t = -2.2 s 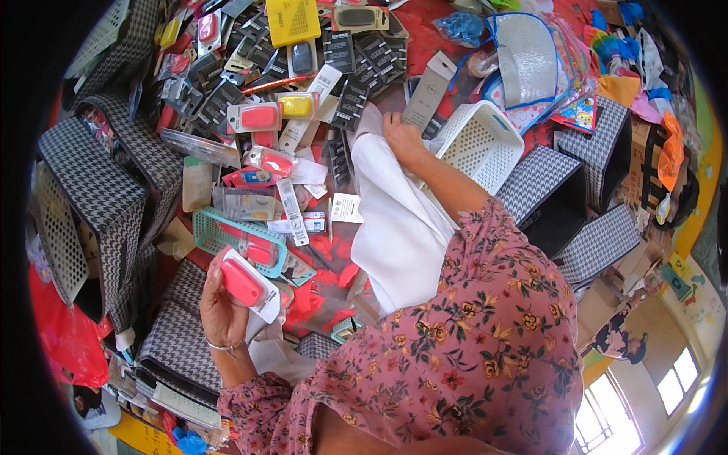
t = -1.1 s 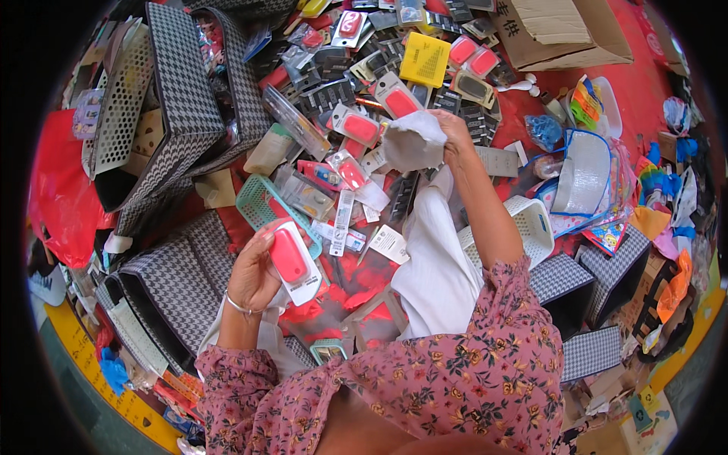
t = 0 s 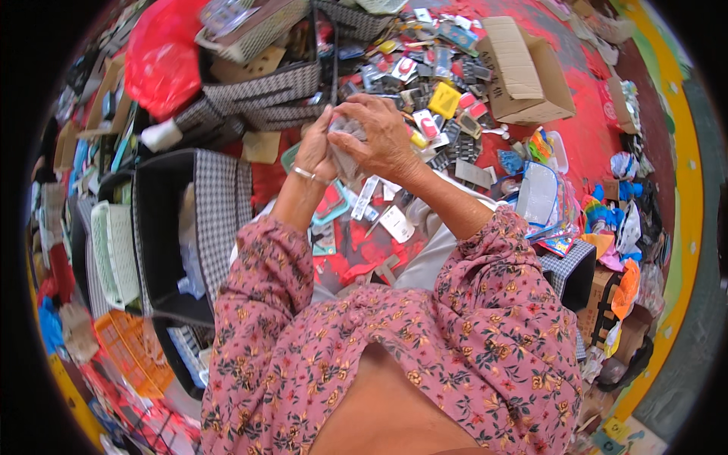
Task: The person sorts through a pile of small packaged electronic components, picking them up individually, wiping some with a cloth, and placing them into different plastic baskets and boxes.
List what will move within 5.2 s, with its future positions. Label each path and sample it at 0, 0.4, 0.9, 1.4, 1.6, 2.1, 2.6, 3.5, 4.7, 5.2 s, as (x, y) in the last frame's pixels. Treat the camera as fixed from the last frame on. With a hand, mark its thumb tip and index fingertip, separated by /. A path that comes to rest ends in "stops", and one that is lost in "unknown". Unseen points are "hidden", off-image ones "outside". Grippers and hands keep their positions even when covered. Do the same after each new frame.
grey-white wiping cloth: (346, 146) (346, 158) (330, 135) (355, 168) (376, 154) (380, 114) (366, 100) (372, 141) (367, 146) (344, 194)
pink item in blister pack: hidden hidden (330, 160) (297, 127) (310, 128) (332, 149) (325, 134) (316, 139) (300, 134) (296, 177)
left hand: (331, 109)/(357, 109) (339, 126)/(359, 124) (328, 124)/(346, 119) (280, 110)/(296, 90) (306, 108)/(322, 93) (360, 144)/(352, 132) (314, 115)/(330, 119) (330, 124)/(336, 117) (285, 113)/(288, 115) (253, 129)/(255, 120)
right hand: (338, 135)/(348, 108) (352, 131)/(356, 121) (328, 135)/(332, 117) (356, 125)/(351, 130) (368, 118)/(364, 119) (373, 98)/(383, 91) (369, 89)/(377, 88) (365, 99)/(364, 103) (359, 111)/(358, 114) (334, 169)/(330, 171)

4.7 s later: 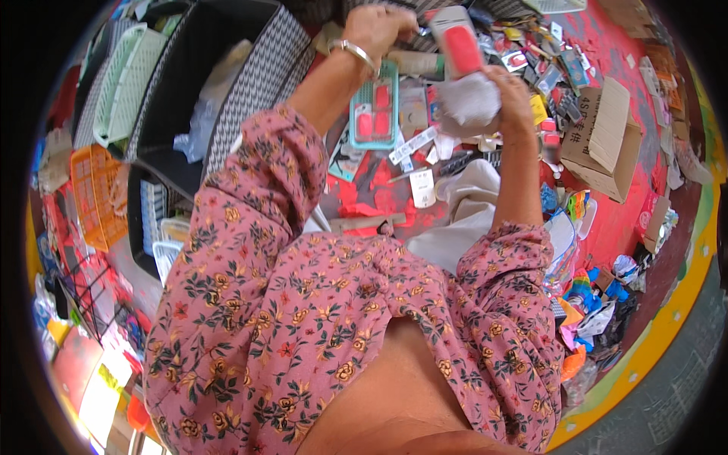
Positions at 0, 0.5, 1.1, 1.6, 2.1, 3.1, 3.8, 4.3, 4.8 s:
grey-white wiping cloth: (468, 105) (394, 133) (361, 142) (367, 133) (411, 132) (502, 139) (483, 77) (479, 70) (485, 59)
pink item in blister pack: (460, 47) (385, 91) hidden hidden hidden (375, 93) stops
pink item in blister pack: (506, 121) (506, 121) (506, 121) (506, 121) (506, 121) (520, 109) (445, 62) (463, 114) (447, 72)
left hand: (418, 18)/(416, 23) (374, 10)/(379, 4) (367, 19)/(372, 12) (391, 22)/(398, 16) (388, 21)/(396, 19) (405, 26)/(410, 27) (440, 46)/(464, 65) (468, 78)/(478, 105) (438, 43)/(463, 62)
right hand: (484, 69)/(479, 70) (399, 103)/(394, 104) (369, 114)/(377, 114) (378, 110)/(378, 106) (351, 112)/(350, 113) (509, 115)/(516, 127) (502, 62)/(508, 64) (505, 60)/(511, 62) (501, 51)/(508, 56)

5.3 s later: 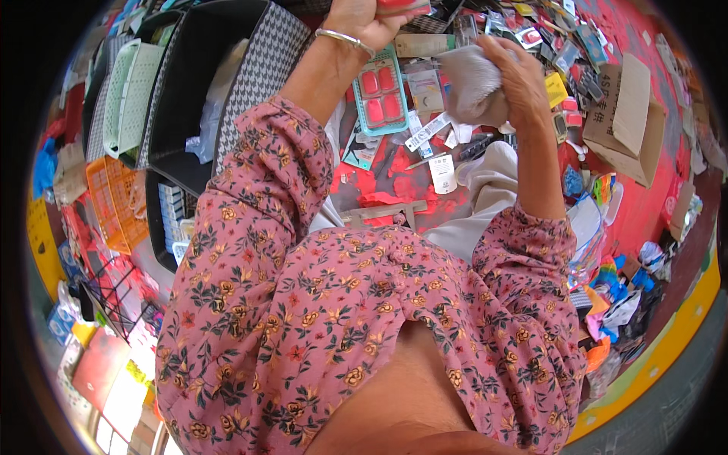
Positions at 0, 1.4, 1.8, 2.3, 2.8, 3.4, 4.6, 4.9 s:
grey-white wiping cloth: (471, 84) (530, 101) (542, 76) (439, 59) (507, 48) (443, 71) hidden hidden
pink item in blister pack: (400, 6) (472, 64) (465, 48) (448, 20) (453, 31) (436, 6) (384, 67) (373, 69)
left hand: outside (467, 82)/(457, 61) (467, 51)/(462, 53) (450, 25)/(451, 34) (465, 36)/(458, 35) outside/(448, 6) outside outside
right hand: (482, 43)/(476, 46) (529, 67)/(527, 67) (562, 51)/(565, 53) (454, 60)/(461, 61) (522, 47)/(528, 51) (452, 33)/(446, 31) (400, 53)/(402, 54) (387, 72)/(387, 67)

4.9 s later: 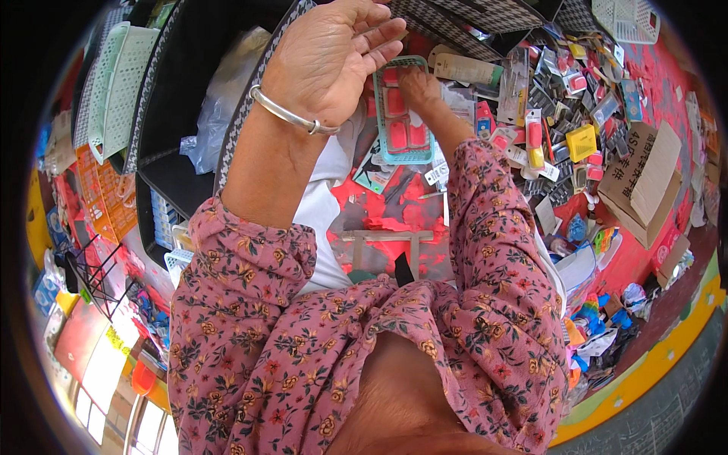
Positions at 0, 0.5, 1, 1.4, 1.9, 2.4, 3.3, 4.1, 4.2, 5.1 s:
grey-white wiping cloth: hidden (447, 121) (435, 110) (429, 112) (419, 107) (480, 164) (491, 161) (501, 156) (516, 141) (600, 142)
pink item in blister pack: (394, 77) (398, 76) (396, 78) (392, 84) (397, 83) (405, 89) (405, 89) (405, 89) hidden hidden
pink item in blister pack: (500, 141) (500, 141) (500, 141) (500, 141) (500, 141) (500, 141) hidden (507, 124) (523, 111) (547, 162)
left hand: (376, 8)/outside (399, 16)/(408, 8) (412, 26)/(424, 20) (425, 35)/(434, 30) (433, 38)/(441, 36) (427, 2)/outside (472, 39)/(479, 34) (513, 81)/(502, 77) (533, 105)/(514, 94) (547, 117)/(542, 144)
right hand: (408, 83)/(408, 77) (409, 99)/(406, 83) (395, 89)/(389, 70) (387, 93)/(386, 81) (375, 99)/(372, 84) (498, 153)/(503, 158) (515, 145)/(520, 153) (516, 127)/(517, 130) (538, 113)/(535, 113) (633, 140)/(628, 142)

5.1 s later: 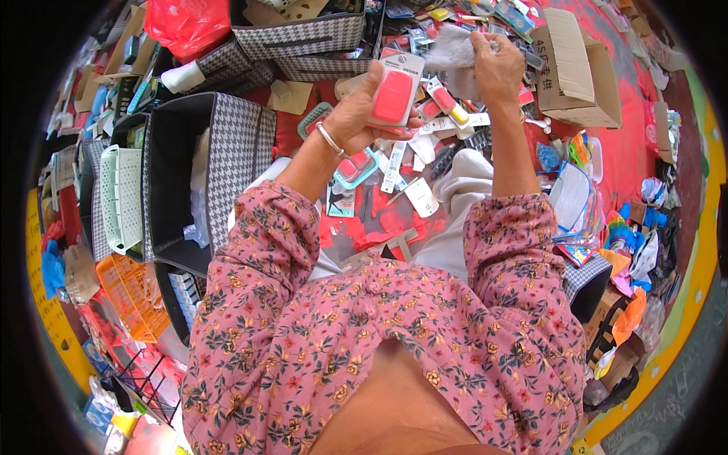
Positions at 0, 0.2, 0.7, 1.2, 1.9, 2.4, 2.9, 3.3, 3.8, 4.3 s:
grey-white wiping cloth: (455, 57) (398, 49) (429, 63) (375, 126) (360, 69) (378, 58) (356, 104) (377, 124) (401, 85) (369, 80)
pink item in blister pack: (395, 93) (405, 103) (380, 78) (347, 64) (345, 100) (342, 92) (327, 89) (344, 80) (332, 78) (335, 84)
left hand: (384, 70)/(410, 91) (419, 102)/(416, 93) (360, 57)/(386, 68) (327, 54)/(349, 56) (347, 55)/(373, 60) (340, 56)/(375, 62) (314, 44)/(329, 57) (335, 50)/(342, 53) (317, 50)/(356, 50) (316, 48)/(340, 59)
right hand: (471, 33)/(476, 39) (416, 52)/(421, 50) (446, 36)/(445, 43) (372, 87)/(371, 92) (359, 79)/(369, 73) (399, 53)/(404, 50) (346, 85)/(347, 79) (354, 92)/(361, 84) (395, 51)/(400, 64) (377, 68)/(385, 66)

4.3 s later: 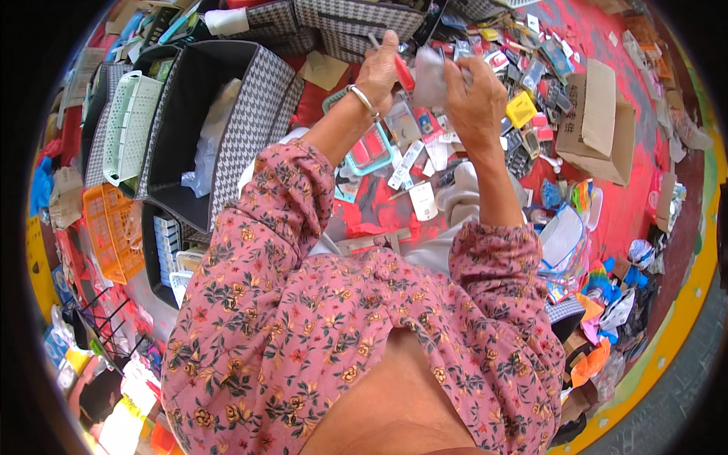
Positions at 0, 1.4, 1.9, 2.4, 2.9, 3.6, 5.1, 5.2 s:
grey-white wiping cloth: (430, 77) (373, 170) (355, 167) (419, 165) (427, 157) (442, 163) (466, 132) (463, 151)
pink item in blister pack: (400, 71) (366, 133) (368, 110) stops
red card pack with blue device: (427, 123) (427, 123) (427, 123) (427, 123) (430, 121) (447, 122) (469, 74) (458, 97)
left hand: (386, 31)/(403, 49) (335, 31)/(345, 28) (353, 39)/(361, 35) (367, 41)/(379, 39) (379, 50)/(388, 48) (392, 52)/(400, 51) (404, 50)/(415, 61) (401, 50)/(413, 57)
right hand: (442, 69)/(448, 70) (381, 148)/(376, 148) (370, 146)/(371, 144) (419, 140)/(420, 144) (440, 137)/(442, 134) (452, 143)/(452, 143) (482, 103)/(479, 105) (473, 121)/(470, 125)

